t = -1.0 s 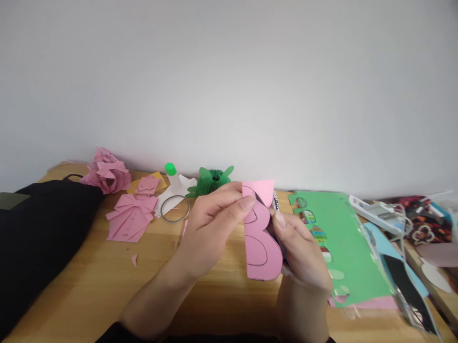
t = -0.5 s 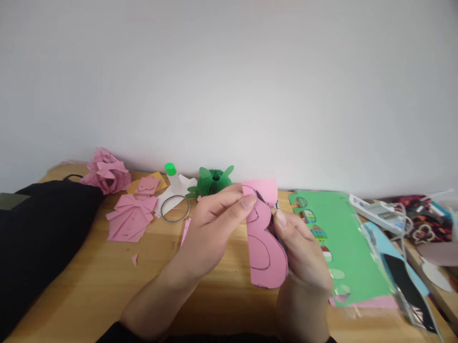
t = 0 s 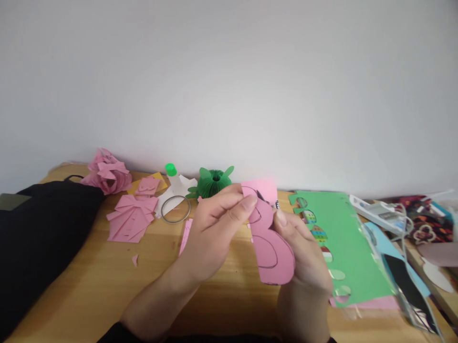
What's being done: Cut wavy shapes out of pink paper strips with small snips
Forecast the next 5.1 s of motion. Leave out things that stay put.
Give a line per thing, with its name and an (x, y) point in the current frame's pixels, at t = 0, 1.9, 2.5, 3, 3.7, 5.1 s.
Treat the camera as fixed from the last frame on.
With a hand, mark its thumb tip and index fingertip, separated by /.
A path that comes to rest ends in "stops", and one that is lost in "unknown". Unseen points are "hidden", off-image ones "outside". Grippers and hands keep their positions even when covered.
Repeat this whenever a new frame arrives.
pink scalloped paper with drawn curves: (267, 239) (264, 239) (261, 236) (261, 242) (254, 247) (244, 251)
small black thread snips: (273, 217) (278, 229) (277, 229) (277, 228) (276, 231) (274, 231)
pink paper offcut strip: (266, 188) (272, 194) (272, 197) (276, 200) (274, 204) (268, 211)
left hand: (254, 194)/(253, 229) (256, 199)/(254, 229) (255, 197)/(263, 224) (258, 201)/(277, 221) (256, 205)/(289, 215) (252, 210)/(263, 236)
right hand: (279, 213)/(269, 243) (278, 215)/(275, 249) (277, 214)/(282, 251) stops

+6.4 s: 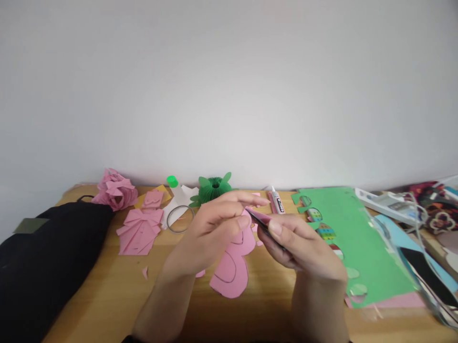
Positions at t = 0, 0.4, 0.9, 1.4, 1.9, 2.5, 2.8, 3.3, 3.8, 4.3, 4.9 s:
pink scalloped paper with drawn curves: (234, 256) (230, 258) (228, 262) (231, 247) (245, 240) (257, 225) (263, 205) (255, 202) (263, 197) (242, 189) (231, 191)
small black thread snips: (268, 232) (267, 232) (267, 233) (287, 208) (315, 213) (338, 237) (328, 216) (304, 202) (311, 198) (296, 199) (258, 230)
pink paper offcut strip: (260, 216) (259, 217) (240, 201) (248, 194) (277, 201) (310, 241) (308, 248) stops
left hand: (248, 215)/(247, 248) (249, 214)/(262, 241) (249, 221)/(252, 247) (243, 205)/(245, 233) (244, 202)/(248, 217) (252, 202)/(255, 218) (255, 215)/(269, 216) (246, 201)/(257, 204) (239, 189)/(248, 195) (246, 193)/(245, 203) (240, 194)/(239, 201)
right hand: (267, 220)/(282, 254) (266, 221)/(281, 253) (266, 223)/(285, 255) (265, 218)/(266, 207) (293, 212)/(293, 215) (317, 231)/(316, 236) (307, 215)/(291, 220) (276, 199)/(272, 194) (283, 197)/(284, 209) (299, 201)/(272, 202) (258, 213)/(252, 230)

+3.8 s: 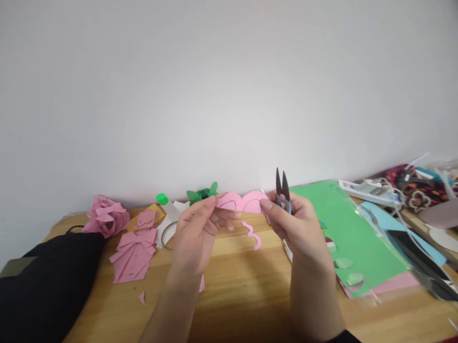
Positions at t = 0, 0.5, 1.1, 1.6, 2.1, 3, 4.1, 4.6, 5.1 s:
pink scalloped paper with drawn curves: (242, 202) (222, 198) (211, 201) (214, 203) (213, 204) (214, 203) (211, 200) stops
small black thread snips: (283, 196) (269, 200) (238, 233) (247, 225) stops
left hand: (218, 197)/(227, 203) (226, 200)/(227, 210) (220, 202)/(220, 209) (221, 203)/(223, 210) (221, 203)/(222, 211) (221, 202)/(223, 211) (219, 201)/(220, 211) stops
right hand: (259, 200)/(263, 210) (268, 202)/(251, 206) (235, 218)/(235, 234) (249, 211)/(239, 234) (246, 209)/(241, 234) (246, 210)/(242, 235) (245, 211)/(245, 238) stops

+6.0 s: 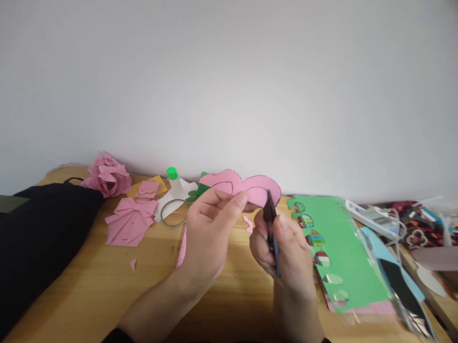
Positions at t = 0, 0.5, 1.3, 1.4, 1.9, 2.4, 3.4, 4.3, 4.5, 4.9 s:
pink scalloped paper with drawn curves: (241, 186) (241, 186) (241, 183) (240, 185) (243, 188) (243, 187) (245, 181) (247, 182) stops
left hand: (246, 191)/(241, 203) (243, 191)/(241, 204) (248, 191)/(243, 204) (253, 194)/(248, 208) (254, 201)/(252, 211) (253, 200)/(252, 211) (252, 196)/(246, 207) (250, 202)/(247, 211) (249, 202)/(246, 210) (247, 203)/(244, 208)

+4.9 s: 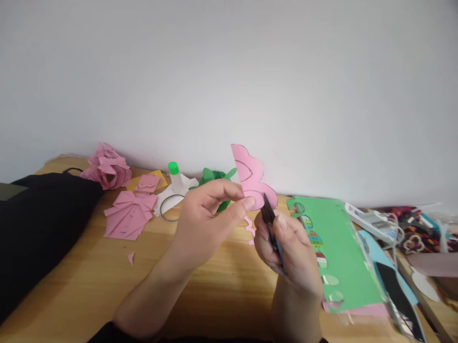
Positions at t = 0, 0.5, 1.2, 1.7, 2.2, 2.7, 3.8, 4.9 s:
pink scalloped paper with drawn curves: (253, 179) (256, 177) (255, 177) (257, 175) (260, 173) (261, 178) (268, 178) (272, 184)

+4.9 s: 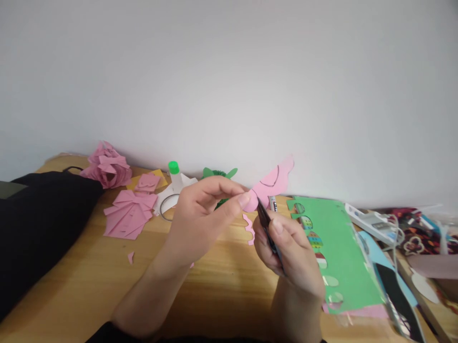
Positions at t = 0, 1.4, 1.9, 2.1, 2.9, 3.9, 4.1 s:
pink scalloped paper with drawn curves: (273, 184) (274, 186) (278, 188) (277, 188) (278, 195) (280, 201) (279, 201)
left hand: (249, 195)/(250, 203) (252, 199)/(255, 209) (254, 202)/(256, 214) (253, 201)/(255, 215) (252, 201)/(251, 216) (256, 205)/(250, 222) (255, 204)/(251, 221)

